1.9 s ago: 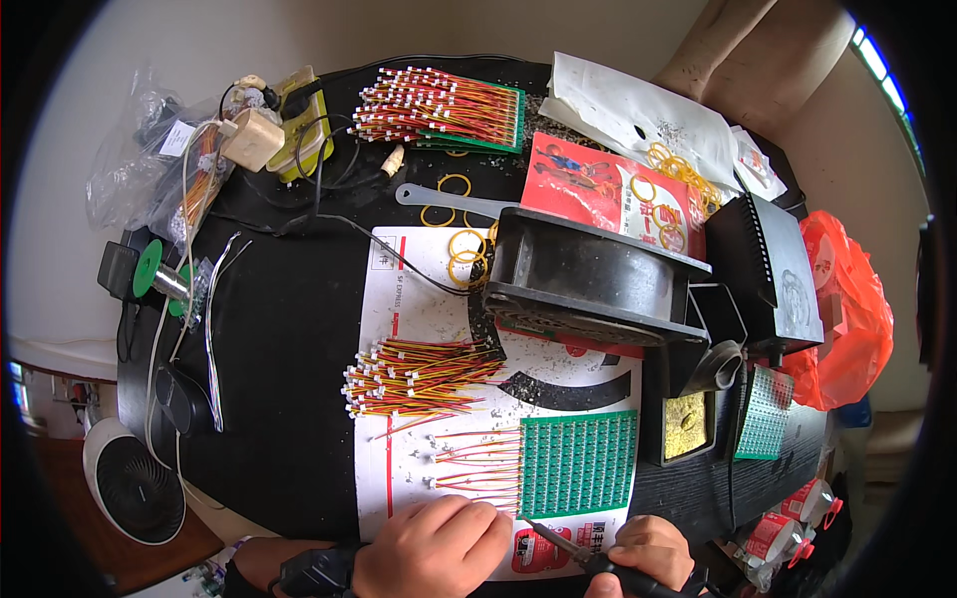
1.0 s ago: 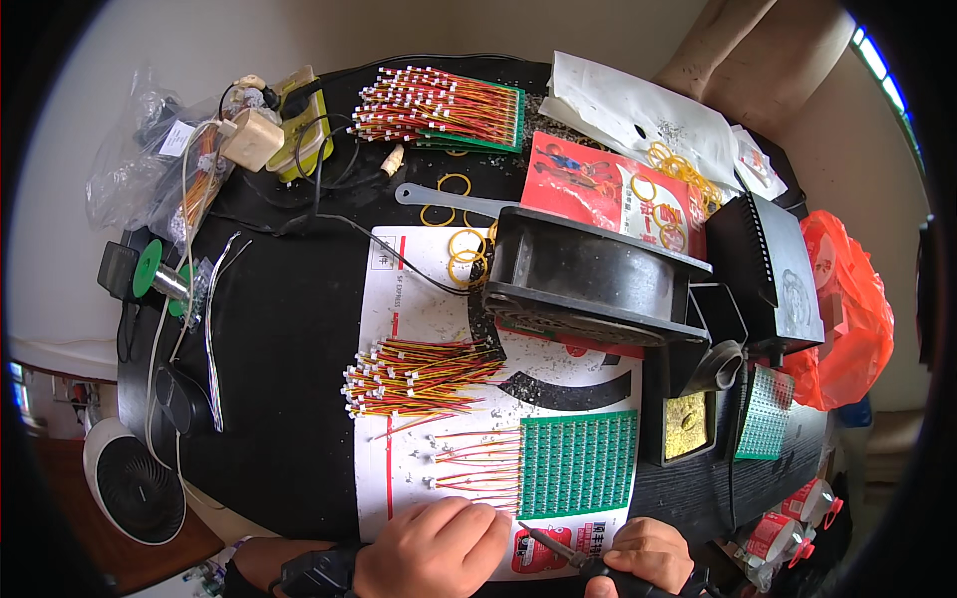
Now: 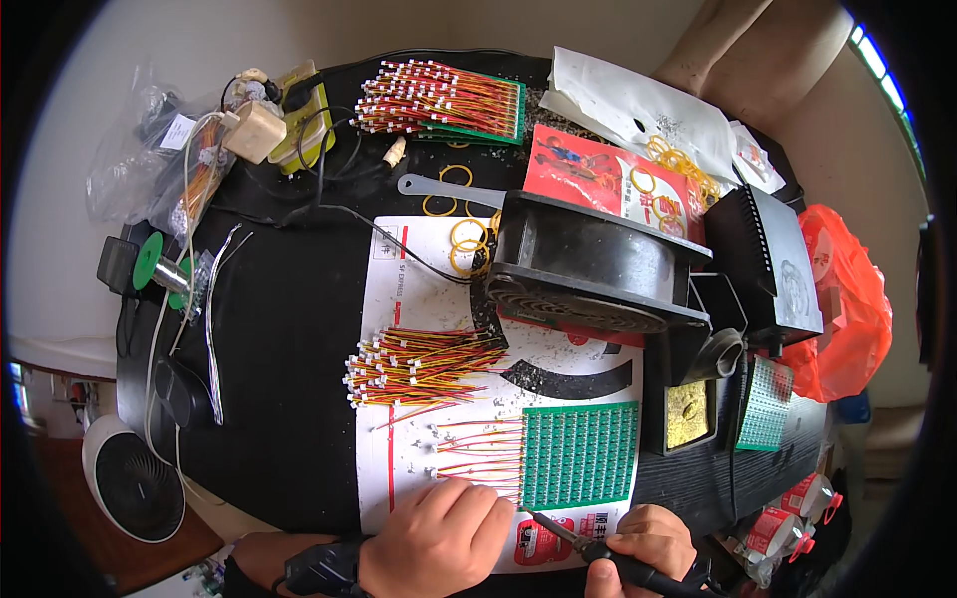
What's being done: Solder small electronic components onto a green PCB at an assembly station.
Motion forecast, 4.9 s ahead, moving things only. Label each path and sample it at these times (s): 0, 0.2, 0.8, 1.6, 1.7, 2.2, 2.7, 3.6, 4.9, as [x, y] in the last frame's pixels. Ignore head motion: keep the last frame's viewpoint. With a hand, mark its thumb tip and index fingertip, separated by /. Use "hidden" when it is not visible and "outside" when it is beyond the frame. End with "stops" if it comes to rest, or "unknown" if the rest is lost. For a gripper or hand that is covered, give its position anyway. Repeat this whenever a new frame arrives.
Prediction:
black soldering iron: [616, 562] [612, 562] [613, 565] [614, 562] [618, 563] [675, 549] [663, 556] [725, 514] [692, 520]
red and yellow wire with white connector: [408, 416] [408, 416] [408, 416] [408, 416] [408, 416] [408, 416] [422, 416] [516, 458] [508, 463]
left hand: [499, 521]/[505, 508] [500, 523]/[505, 509] [499, 528]/[507, 512] [498, 527]/[506, 514] [499, 525]/[507, 515] [481, 530]/[465, 538] [384, 436]/[385, 432] [496, 460]/[509, 450] [494, 460]/[508, 447]
right hand: [593, 559]/[618, 544] [592, 559]/[616, 545] [592, 560]/[619, 546] [596, 564]/[623, 549] [603, 566]/[631, 548] outside outside [716, 533]/[721, 479] [683, 521]/[687, 490]

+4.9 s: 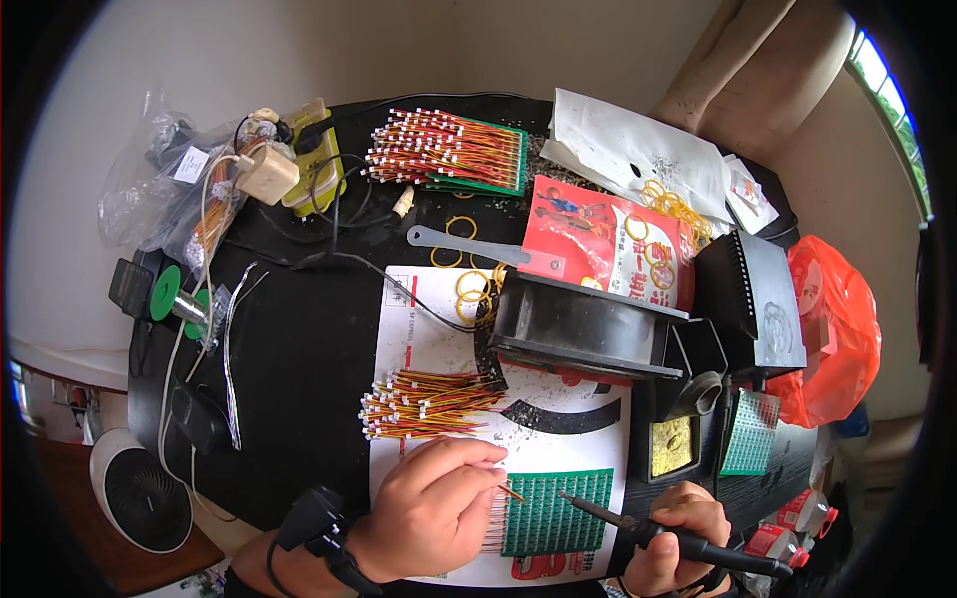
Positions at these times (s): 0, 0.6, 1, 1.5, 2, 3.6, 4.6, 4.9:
black soldering iron: [668, 540] [627, 535] [606, 539] [600, 534] hidden [610, 539] [605, 538] [600, 537]
left hand: [493, 486]/[505, 475] [497, 502]/[512, 489] [493, 508]/[509, 491] [494, 509]/[508, 491] [495, 509]/[509, 490] [496, 512]/[501, 498] stops
right hand: [660, 540]/[665, 513] [605, 532]/[628, 514] [593, 544]/[613, 523] [586, 539]/[611, 518] unknown

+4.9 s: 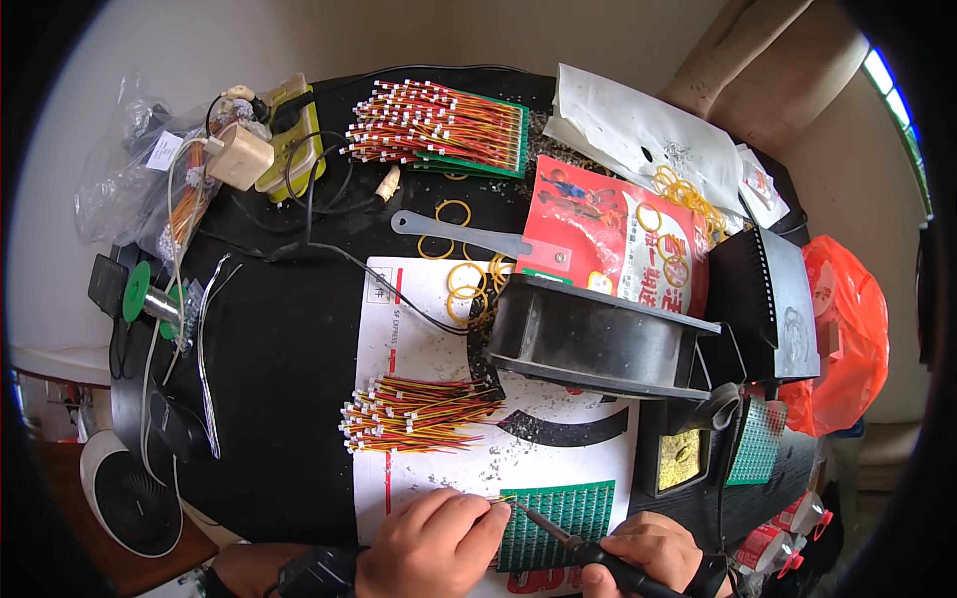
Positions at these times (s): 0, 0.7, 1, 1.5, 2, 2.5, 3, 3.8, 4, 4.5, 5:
black soldering iron: [603, 561] [601, 560] [614, 562] [637, 560] [636, 560] [640, 558] [632, 563] [614, 566] [609, 563] [603, 560] [601, 560]
red and yellow wire with white connector: [502, 499] [502, 499] [502, 499] [466, 500] [466, 500] [466, 500] hidden hidden hidden hidden hidden
red and yellow wire with white connector: hidden hidden hidden hidden hidden [370, 464] [477, 507] [505, 502] stops
right hand: [589, 564]/[616, 550] [589, 566]/[616, 548] [600, 566]/[624, 548] [628, 563]/[647, 544] [628, 557]/[641, 541] [630, 558]/[648, 540] [621, 559]/[641, 547] [599, 562]/[623, 553] [596, 560]/[620, 551] [589, 564]/[614, 550] [588, 564]/[613, 549]

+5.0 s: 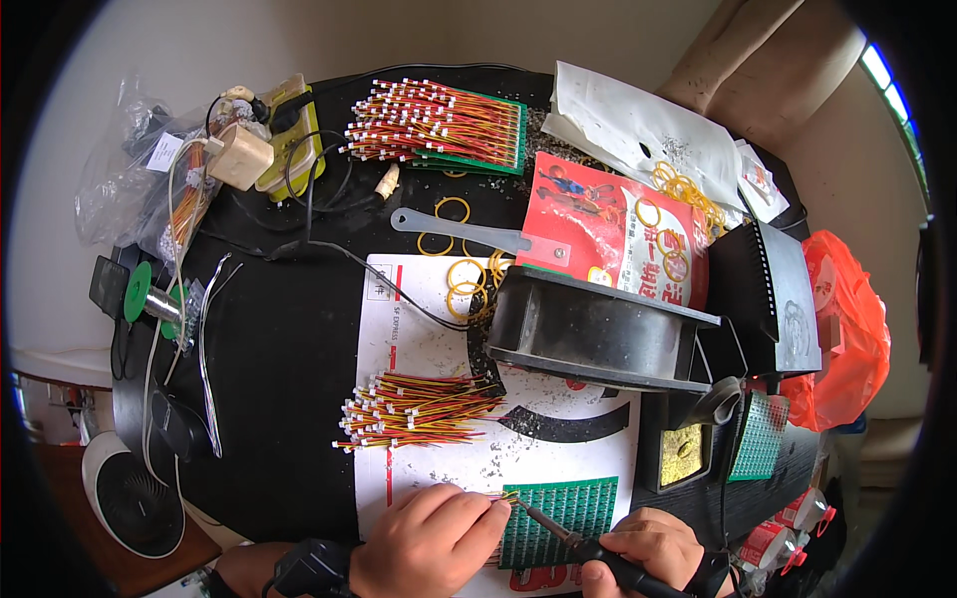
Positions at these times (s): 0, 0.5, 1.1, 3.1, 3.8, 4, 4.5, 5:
black soldering iron: [603, 556] [609, 561] [602, 561] [615, 564] [610, 564] [631, 564] [644, 563] [644, 563]
red and yellow wire with white connector: [377, 444] [377, 444] [377, 444] [377, 444] [377, 444] [377, 444] [378, 445] [357, 463]
left hand: [487, 524]/[503, 507] [489, 525]/[499, 510] [489, 531]/[497, 516] [490, 528]/[496, 515] [490, 526]/[493, 514] [494, 527]/[499, 513] [335, 448]/[334, 446] [317, 465]/[324, 456]
right hand: [590, 561]/[615, 545] [595, 562]/[620, 548] [588, 564]/[612, 547] [604, 568]/[627, 552] [596, 565]/[619, 548] [622, 563]/[640, 545] [635, 558]/[649, 543] [633, 563]/[651, 543]

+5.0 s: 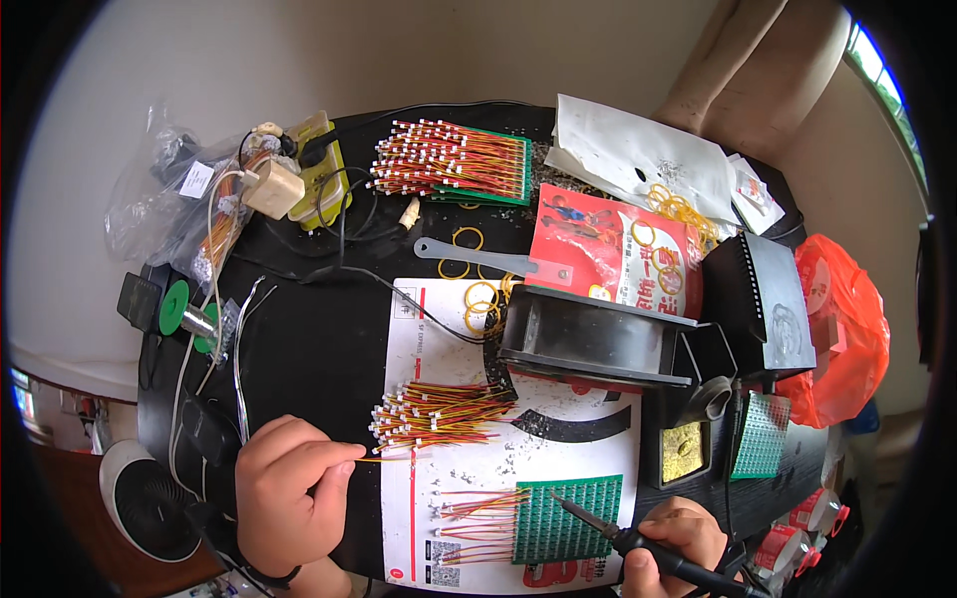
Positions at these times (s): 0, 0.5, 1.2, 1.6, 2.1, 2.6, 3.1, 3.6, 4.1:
black soldering iron: [646, 550] [734, 513] [680, 556] [626, 554] [615, 553] [608, 551] [609, 549] [607, 548] [620, 554]
red and yellow wire with white connector: [386, 459] [468, 537] [506, 540] [527, 525] [525, 509] stops
left hand: [347, 464]/[354, 455] [468, 518]/[470, 512] [490, 521]/[500, 513] [507, 526]/[519, 517] [506, 528]/[514, 514] stops
right hand: [636, 550]/[652, 531] [721, 548]/[760, 519] [650, 571]/[666, 526] [606, 554]/[631, 539] [593, 554]/[625, 543] [589, 552]/[621, 542] [589, 551]/[620, 540] [587, 551]/[618, 540] [598, 556]/[627, 546]

